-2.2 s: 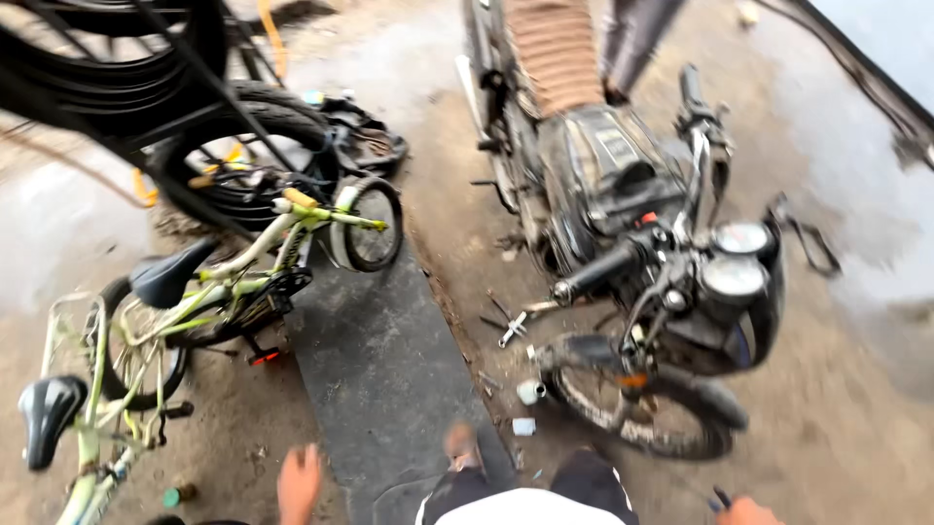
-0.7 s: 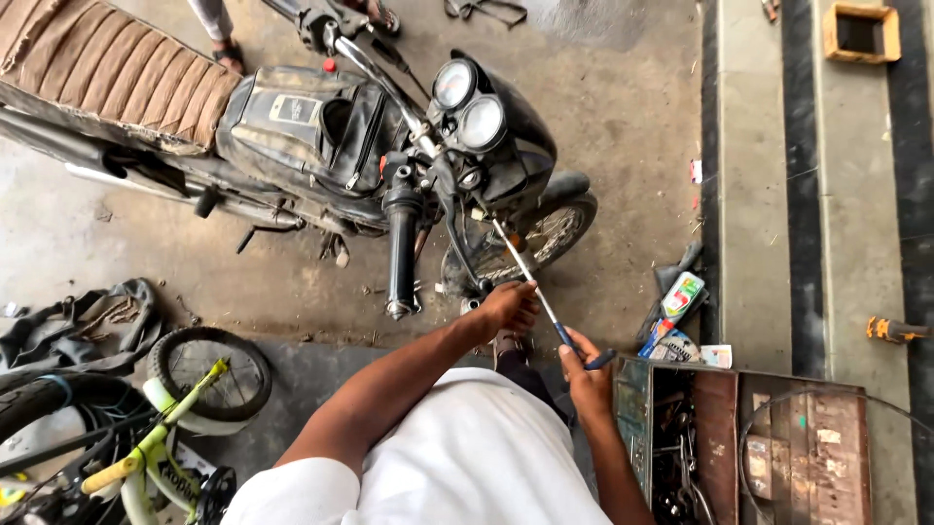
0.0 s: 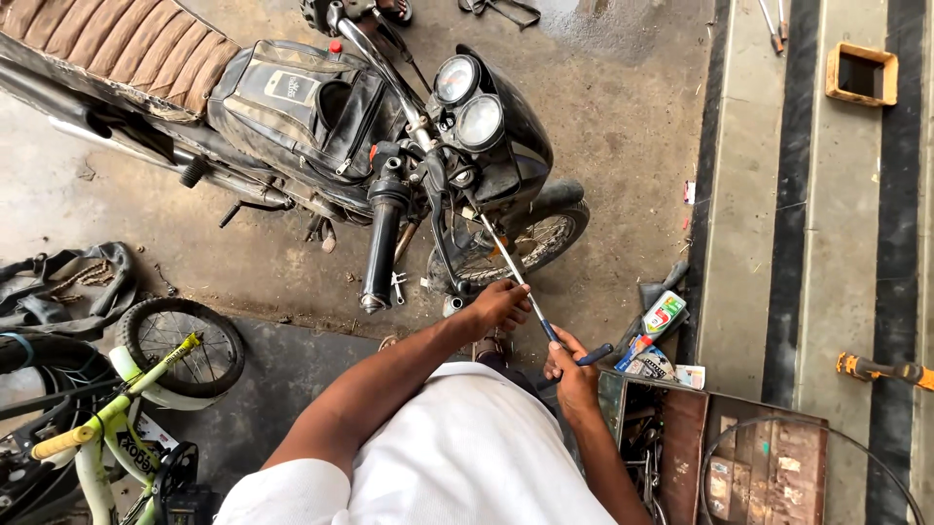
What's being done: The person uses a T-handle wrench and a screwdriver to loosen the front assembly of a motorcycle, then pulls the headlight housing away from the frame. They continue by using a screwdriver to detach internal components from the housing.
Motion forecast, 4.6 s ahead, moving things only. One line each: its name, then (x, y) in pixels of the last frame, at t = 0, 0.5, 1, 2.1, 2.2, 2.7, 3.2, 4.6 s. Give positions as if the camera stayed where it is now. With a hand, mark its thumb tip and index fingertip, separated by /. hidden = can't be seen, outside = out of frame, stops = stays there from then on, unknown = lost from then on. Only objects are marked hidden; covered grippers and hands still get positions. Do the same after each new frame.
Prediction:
left hand: (526, 287)/(526, 297) (527, 287)/(525, 296) (527, 293)/(523, 301) (523, 389)/(532, 369) (525, 389)/(535, 368) (512, 362)/(521, 352) (535, 319)/(540, 317) (547, 303)/(553, 319)
right hand: (553, 344)/(548, 328) (553, 341)/(547, 326) (557, 339)/(541, 330) (553, 334)/(544, 324) (554, 335)/(548, 323) (537, 342)/(538, 321) (548, 358)/(543, 320) (561, 357)/(567, 341)

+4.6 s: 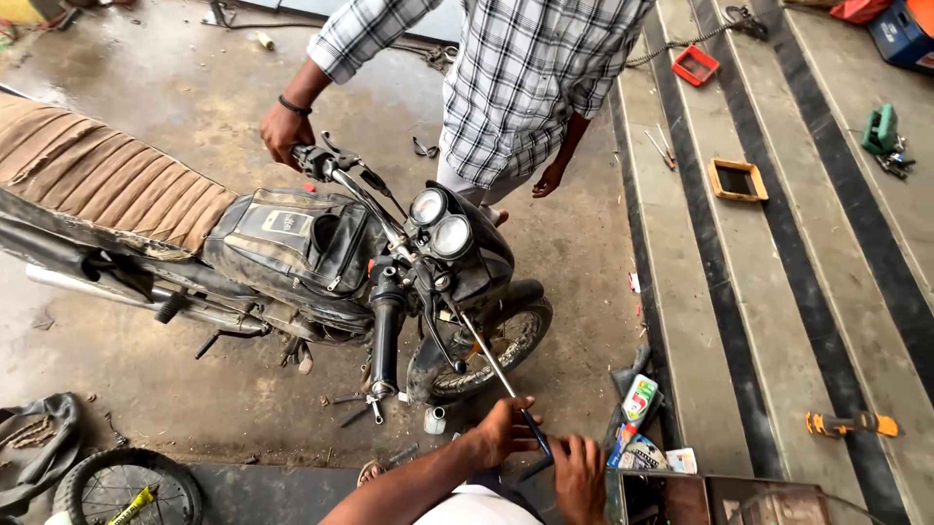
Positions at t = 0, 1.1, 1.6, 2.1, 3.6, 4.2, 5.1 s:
T-handle wrench with blue grip: (511, 391) (510, 391) (521, 395) (524, 387) stops
left hand: (529, 399)/(536, 415) (533, 401)/(543, 425) (523, 387)/(528, 405) (530, 391)/(548, 408) (544, 403)/(555, 424) (545, 405)/(555, 427) (553, 397)/(557, 411)
right hand: (549, 454)/(552, 436) (549, 446)/(564, 429) (525, 472)/(523, 461) (542, 457)/(535, 454) (542, 469)/(545, 452) (562, 454)/(557, 451) (589, 453)/(546, 464)

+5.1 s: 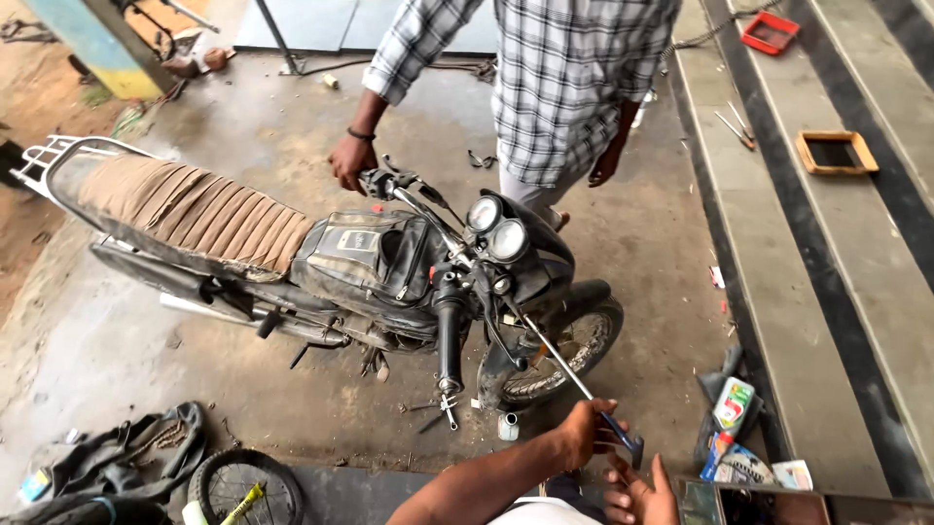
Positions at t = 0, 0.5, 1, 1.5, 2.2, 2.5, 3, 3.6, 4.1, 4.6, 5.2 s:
T-handle wrench with blue grip: (585, 391) (577, 385) (579, 384) (586, 392) (579, 396) (575, 381) (599, 418) stops
left hand: (610, 398)/(616, 412) (608, 401)/(614, 412) (606, 397)/(613, 409) (612, 397)/(615, 408) (599, 407)/(608, 416) (576, 382)/(579, 395) (533, 333)/(542, 336) (524, 338)/(536, 337) (520, 343)/(533, 343) (532, 347)/(542, 343) (531, 344)/(542, 341)
right hand: (657, 455)/(610, 468) (635, 460)/(640, 444) (641, 438)/(633, 450) (629, 481)/(613, 455) (622, 426)/(607, 429) (612, 421)/(595, 422) (627, 452)/(620, 456) (619, 454)/(622, 456) (623, 441)/(610, 451) (622, 449)/(637, 451) (624, 445)/(626, 446)

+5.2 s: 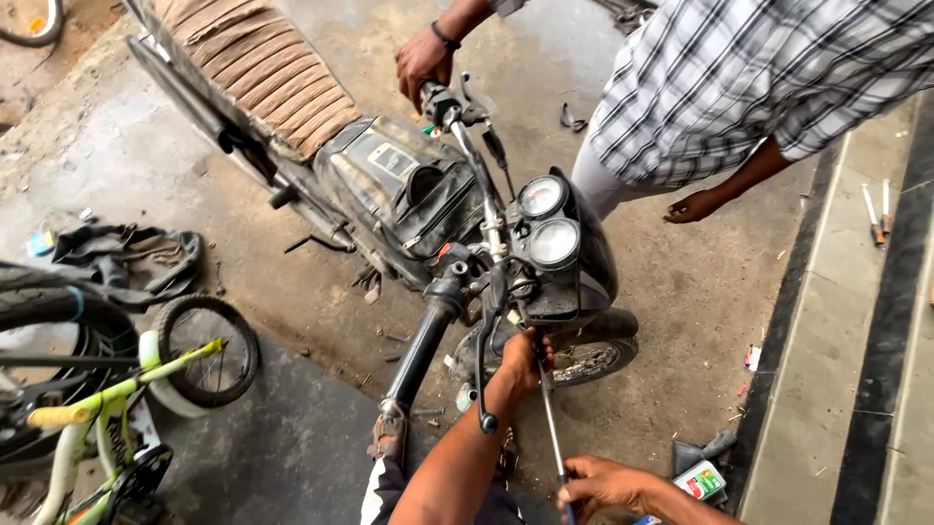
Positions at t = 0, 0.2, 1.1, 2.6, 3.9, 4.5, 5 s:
T-handle wrench with blue grip: (555, 437) (540, 435) (562, 430) (591, 521) outside outside outside
motorcycle handlebar and headlight assembly: (515, 241) (515, 241) (515, 241) (515, 241) (489, 226) (504, 230) (513, 234)
left hand: (529, 330)/(541, 333) (526, 326)/(536, 332) (527, 336)/(540, 336) (442, 493)/(484, 469) (443, 394)/(445, 374) (462, 378)/(468, 367) (469, 373)/(472, 364)
right hand: (559, 489)/(563, 487) (564, 490)/(553, 475) (575, 503)/(574, 494) outside outside outside outside

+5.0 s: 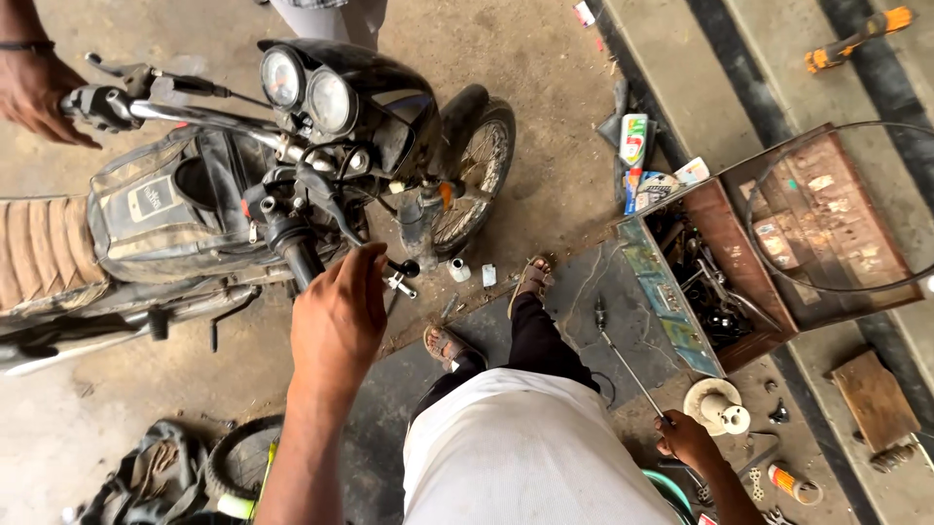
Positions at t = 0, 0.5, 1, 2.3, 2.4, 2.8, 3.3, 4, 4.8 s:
T-handle wrench with blue grip: (641, 386) (635, 389) (638, 394) (642, 387) (637, 386) (636, 399) (646, 357) (678, 277) (707, 203)
motorcycle handlebar and headlight assembly: (299, 131) (319, 138) (312, 134) (309, 143) (308, 150) (332, 151) (350, 169) (297, 154) (297, 154)
left hand: (379, 255)/(377, 248) (378, 255)/(391, 250) (379, 249)/(383, 250) (376, 293)/(376, 287) (369, 308)/(365, 302) (266, 340)/(276, 335) (96, 333)/(124, 327) (176, 255)/(203, 260) (485, 162)/(483, 170)
right hand: (657, 421)/(658, 429) (649, 420)/(650, 425) (653, 427)/(654, 434) (651, 413)/(648, 419) (651, 418)/(648, 424) (650, 426)/(655, 431) (671, 393)/(671, 389) (704, 384)/(692, 385) (727, 220)/(724, 226)

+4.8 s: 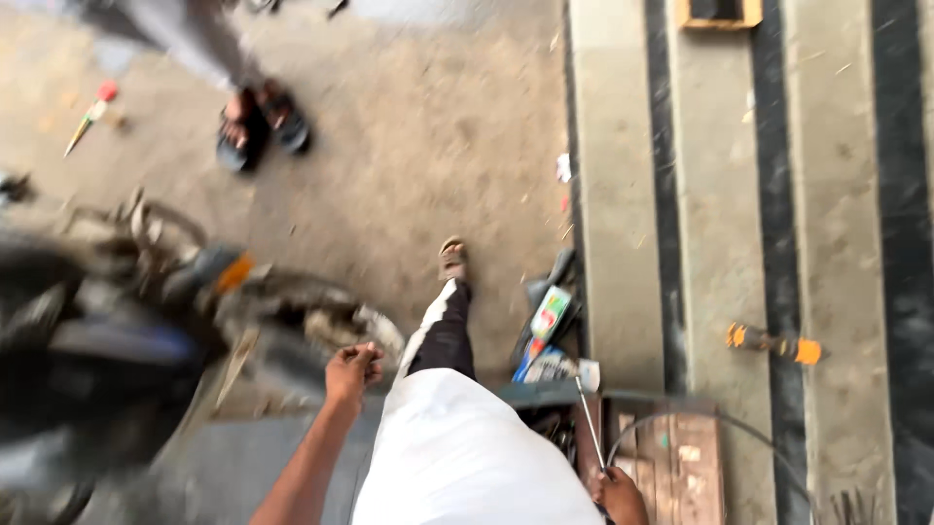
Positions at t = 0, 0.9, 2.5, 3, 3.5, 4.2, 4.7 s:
T-handle wrench with blue grip: (594, 437) (652, 224) hidden hidden hidden hidden hidden
left hand: (373, 347)/(370, 349) (484, 146)/(476, 170) unknown
right hand: (601, 469)/(598, 469) (637, 238)/(640, 245) (577, 204)/(574, 186) (479, 96)/(468, 97) (358, 102)/(354, 111) (286, 65)/(278, 71) unknown

